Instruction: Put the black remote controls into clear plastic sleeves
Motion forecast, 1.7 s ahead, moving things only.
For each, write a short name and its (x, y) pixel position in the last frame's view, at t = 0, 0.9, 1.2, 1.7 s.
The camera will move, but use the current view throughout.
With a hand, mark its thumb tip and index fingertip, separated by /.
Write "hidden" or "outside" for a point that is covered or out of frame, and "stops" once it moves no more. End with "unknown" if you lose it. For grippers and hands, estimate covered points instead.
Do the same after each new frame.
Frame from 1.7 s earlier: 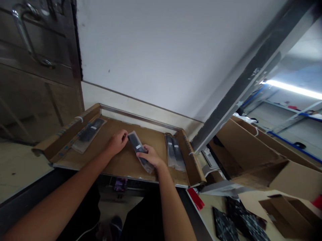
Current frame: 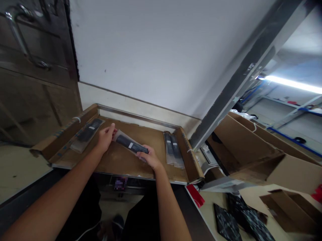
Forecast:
black remote control: (132, 146) (138, 142) (147, 141) (152, 140)
clear plastic sleeve: (131, 145) (138, 144) (148, 137) hidden
left hand: (116, 125)/(117, 132) (146, 122)/(137, 126) (165, 119)/(153, 120) unknown
right hand: (137, 154)/(139, 152) (135, 153)/(138, 150) (141, 150)/(142, 148) (147, 147)/(150, 145)

